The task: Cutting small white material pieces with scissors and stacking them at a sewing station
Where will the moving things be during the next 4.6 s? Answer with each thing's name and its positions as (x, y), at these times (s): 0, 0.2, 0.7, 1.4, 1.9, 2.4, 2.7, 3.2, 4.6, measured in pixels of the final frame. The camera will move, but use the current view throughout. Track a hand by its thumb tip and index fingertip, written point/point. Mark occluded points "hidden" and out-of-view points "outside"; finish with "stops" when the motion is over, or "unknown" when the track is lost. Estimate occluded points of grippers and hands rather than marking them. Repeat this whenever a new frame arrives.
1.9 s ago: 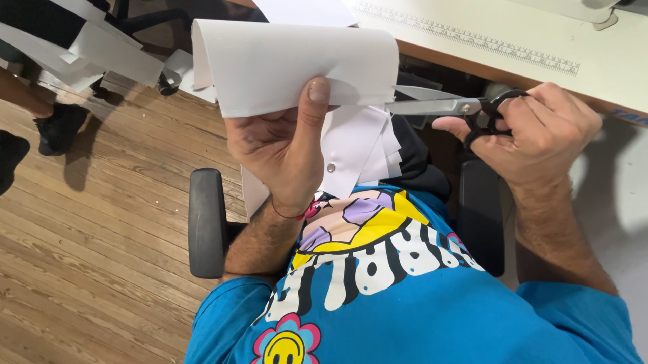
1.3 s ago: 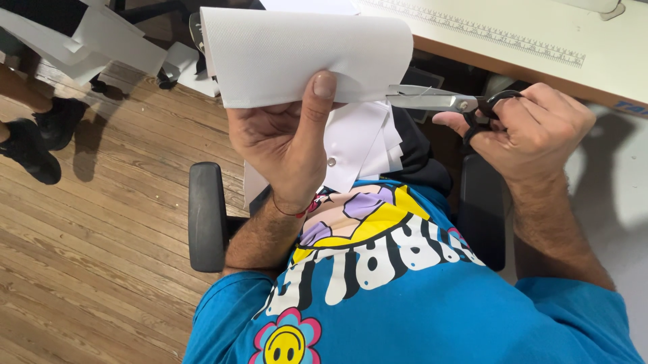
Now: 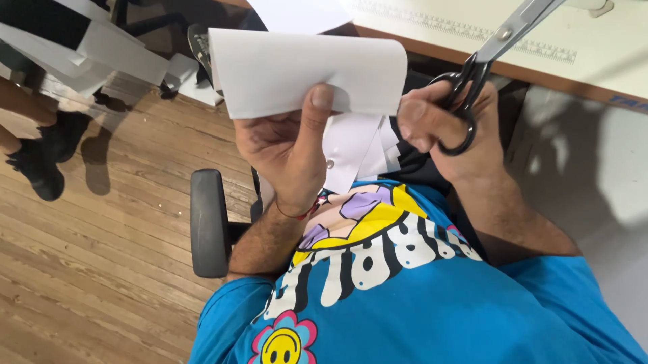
black-handled scissors: (488, 53) (498, 45) (413, 166) (402, 181) (397, 175) (523, 92) (514, 120) (448, 172) (457, 67)
white fabric piece with eyelets: (307, 73) (303, 70) (277, 68) (281, 59) (287, 62) (347, 78) (345, 138) (352, 167) (302, 173)
white fabric piece with eyelets: (301, 14) (301, 14) (301, 14) (301, 14) (301, 14) (301, 14) (301, 14) (328, 46) (334, 82)
left hand: (318, 98)/(267, 71) (313, 95)/(264, 71) (291, 93)/(230, 72) (286, 88)/(244, 70) (292, 91)/(250, 74) (352, 97)/(318, 39) (357, 131)/(394, 99) (365, 185)/(313, 163) (327, 154)/(293, 154)
right hand: (407, 104)/(405, 105) (416, 94)/(419, 117) (429, 219)/(413, 226) (437, 237)/(415, 253) (414, 231)/(407, 246) (525, 144)/(456, 169) (541, 193)/(491, 196) (486, 220)/(484, 221) (417, 120)/(417, 111)

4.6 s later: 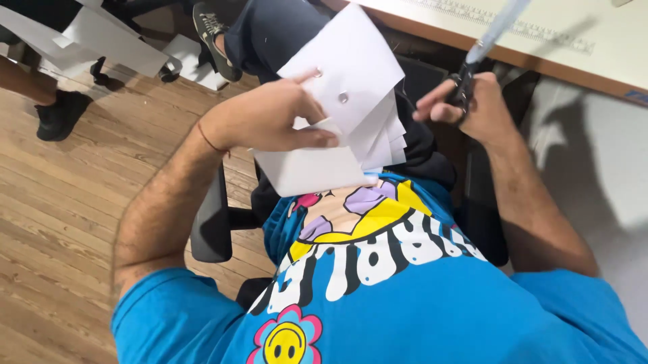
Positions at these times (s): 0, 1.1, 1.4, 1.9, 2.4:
black-handled scissors: (474, 59) (484, 118) (453, 130) (400, 99) (337, 79)
white fabric piece with eyelets: (309, 164) (339, 129) (329, 121) stops
white fabric piece with eyelets: (344, 71) hidden hidden (359, 95) (359, 95)
left hand: (337, 145)/(301, 143) (354, 79)/(340, 50) (339, 81)/(308, 45) (321, 22)/(295, 6) (346, 60)/(313, 42)
right hand: (429, 113)/(429, 104) (487, 137)/(482, 131) (461, 148)/(471, 150) (405, 121)/(406, 119) (360, 109)/(355, 108)

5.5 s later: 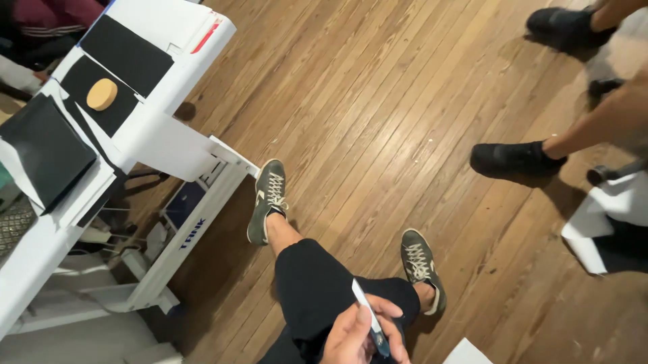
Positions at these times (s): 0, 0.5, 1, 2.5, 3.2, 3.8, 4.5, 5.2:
black-handled scissors: (373, 324) (353, 310) (341, 304) outside outside outside outside outside
left hand: (366, 305)/(398, 312) (370, 320)/(384, 316) (346, 309)/(367, 314) outside outside outside outside outside

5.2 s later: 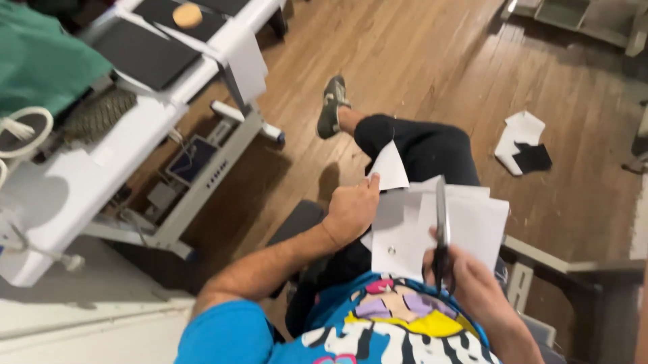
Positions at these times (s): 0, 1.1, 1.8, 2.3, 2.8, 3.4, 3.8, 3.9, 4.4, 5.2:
black-handled scissors: (441, 243) (446, 261) (436, 252) (433, 252) (440, 252) (433, 257) (437, 254) (436, 256) (436, 258) (444, 260)
white fabric piece with eyelets: (389, 169) (385, 207) (366, 219) (359, 219) (362, 215) (420, 209) (427, 210) (427, 209) (427, 213) (433, 208)
left hand: (370, 197)/(376, 175) (404, 190)/(412, 173) (397, 195)/(395, 199) (395, 201)/(390, 203) (392, 191)/(387, 196) (417, 196)/(416, 189) (416, 198)/(417, 190) (417, 198)/(417, 190) (417, 197)/(417, 190) (421, 192)/(420, 182)
right hand: (458, 265)/(430, 237) (439, 265)/(441, 281) (429, 262)/(432, 276) (424, 267)/(431, 279) (427, 263)/(434, 274) (410, 279)/(437, 271) (414, 272)/(437, 267) (414, 279)/(436, 269) (413, 283)/(434, 279) (411, 285)/(453, 278)

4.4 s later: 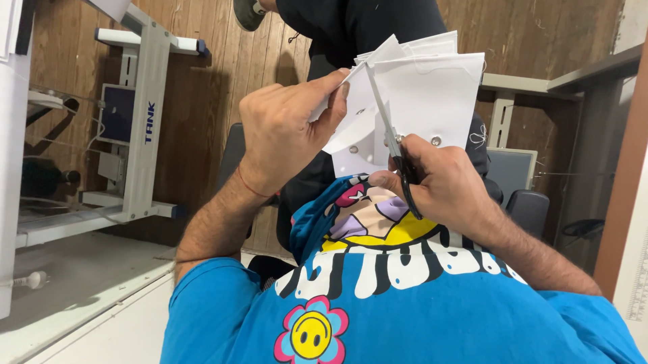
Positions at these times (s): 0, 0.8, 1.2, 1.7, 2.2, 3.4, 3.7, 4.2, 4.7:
black-handled scissors: (395, 147) (403, 146) (395, 141) (396, 146) (397, 144) (645, 46) outside (526, 56) (558, 111)
white fabric piece with eyelets: (354, 111) (357, 103) (371, 86) (376, 84) (382, 81) (375, 140) (379, 145) (381, 175) (381, 175)
white fabric piece with eyelets: (432, 98) (432, 98) (432, 98) (432, 98) (432, 98) (520, 77) (539, 116) (447, 114) (427, 82)
left hand: (345, 87)/(343, 76) (347, 79)/(340, 66) (356, 94)/(351, 87) (358, 99)/(352, 91) (358, 99)/(351, 90) (429, 115)/(420, 105) (448, 124)/(426, 108) (442, 74)/(448, 56) (412, 48)/(415, 49)
right hand: (376, 184)/(398, 169) (374, 187)/(417, 162) (363, 183)/(417, 153) (370, 185)/(418, 165) (377, 169)/(411, 155) (566, 68)/(623, 42) (621, 100)/outside (486, 81)/(499, 70) (575, 155)/(521, 134)

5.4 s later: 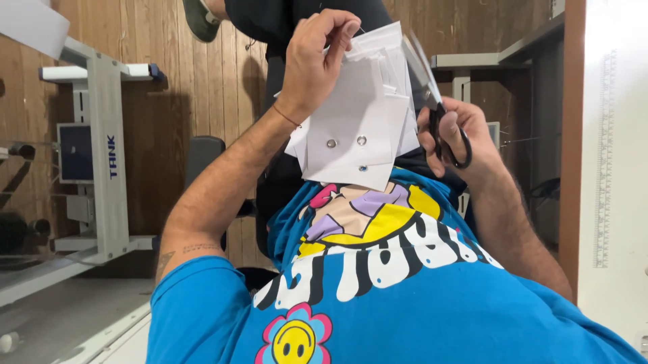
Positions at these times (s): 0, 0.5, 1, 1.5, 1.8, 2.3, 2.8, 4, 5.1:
black-handled scissors: (437, 109) (414, 124) (407, 127) (403, 125) (413, 123) (371, 133) (340, 128) (399, 146) (403, 103)
white fabric piece with eyelets: (351, 111) (345, 111) (345, 111) (345, 111) (345, 111) (345, 111) (336, 109) (357, 113) (338, 120)
left hand: (354, 26)/(356, 31) (416, 23)/(401, 27) (429, 26)/(420, 20) (429, 27)/(419, 42) unknown
right hand: (451, 123)/(419, 127) (392, 157)/(415, 146) (388, 147)/(399, 141) (385, 143)/(394, 143) (398, 136)/(402, 140) (366, 149)/(368, 160) (350, 137)/(349, 156) (406, 165)/(397, 178) (388, 130)/(395, 113)

